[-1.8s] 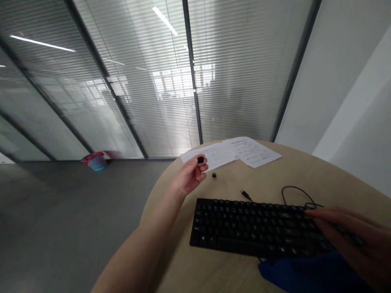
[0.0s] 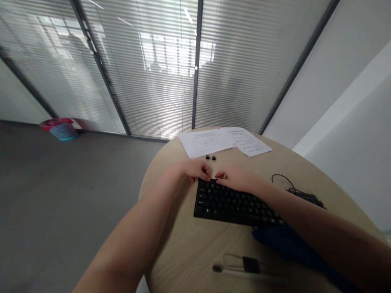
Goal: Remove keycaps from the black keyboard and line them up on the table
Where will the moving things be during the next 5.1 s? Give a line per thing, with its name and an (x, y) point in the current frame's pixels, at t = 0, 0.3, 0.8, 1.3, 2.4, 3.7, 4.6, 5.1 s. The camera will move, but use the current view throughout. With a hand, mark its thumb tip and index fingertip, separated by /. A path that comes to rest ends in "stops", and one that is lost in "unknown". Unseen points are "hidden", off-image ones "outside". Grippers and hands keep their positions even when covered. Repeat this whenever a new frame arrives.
right hand: (219, 180)/(216, 181) (220, 183)/(221, 185) (219, 182)/(222, 183) (221, 184)/(224, 185) (222, 160)/(220, 162) (226, 183)/(225, 187) stops

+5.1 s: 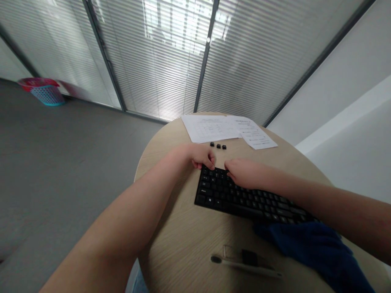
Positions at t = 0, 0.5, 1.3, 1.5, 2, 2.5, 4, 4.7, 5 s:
right hand: (229, 174)/(230, 177) (228, 173)/(229, 176) (230, 173)/(227, 177) (230, 173)/(227, 176) (230, 174)/(227, 176) (230, 173)/(228, 177) (231, 151)/(226, 146) (232, 149)/(228, 147) (233, 150)/(229, 148)

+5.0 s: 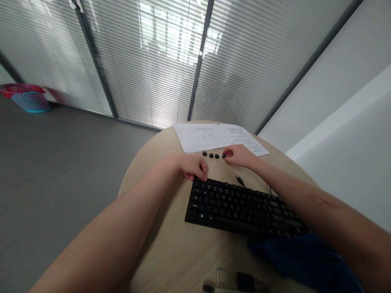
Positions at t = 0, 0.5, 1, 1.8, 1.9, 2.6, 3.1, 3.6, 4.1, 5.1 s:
left hand: (206, 182)/(202, 180) (206, 182)/(202, 181) (206, 182)/(203, 181) (227, 174)/(217, 175) (227, 178)/(221, 177) (219, 185)/(217, 183) (222, 185)/(220, 183) stops
right hand: (226, 159)/(222, 157) (224, 159)/(220, 158) (229, 155)/(226, 151) (312, 195)/(303, 192) (323, 193)/(315, 191) (292, 188)/(283, 187) (286, 192)/(277, 193) (285, 193)/(276, 192) stops

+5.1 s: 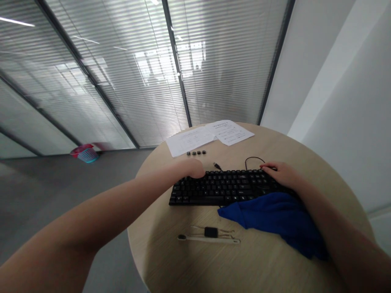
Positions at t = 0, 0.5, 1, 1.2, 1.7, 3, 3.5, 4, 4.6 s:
right hand: (263, 168)/(259, 169) (263, 168)/(260, 168) (264, 167)/(260, 168) (264, 168)/(260, 169) (266, 165)/(262, 164) (212, 153)/(212, 152) (213, 154)/(212, 153) (214, 160)/(213, 160) (209, 176)/(210, 177)

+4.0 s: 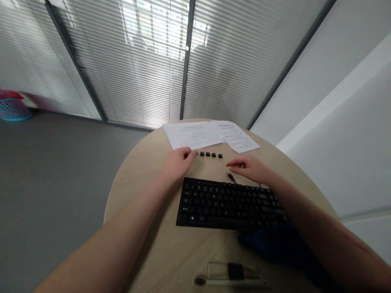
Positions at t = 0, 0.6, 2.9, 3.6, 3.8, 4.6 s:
black keycap: hidden hidden hidden (230, 170) (232, 161) (225, 155)
left hand: (196, 152)/(189, 163) (207, 179)/(207, 182) (227, 200)/(218, 180) stops
right hand: (230, 169)/(226, 167) (225, 187)/(223, 188) (227, 185)/(222, 185) (233, 172)/(232, 170) (233, 164)/(235, 164) (227, 159)/(223, 157)

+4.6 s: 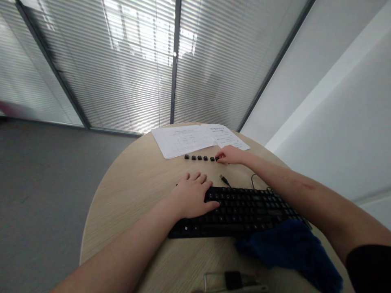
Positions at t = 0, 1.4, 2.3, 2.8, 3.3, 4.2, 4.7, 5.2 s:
right hand: (219, 162)/(216, 160) (224, 191)/(221, 190) (226, 188)/(224, 191) (226, 190)/(216, 187) (226, 191)/(221, 195) (228, 192)/(220, 193) (228, 192)/(220, 194) (240, 176)/(231, 176)

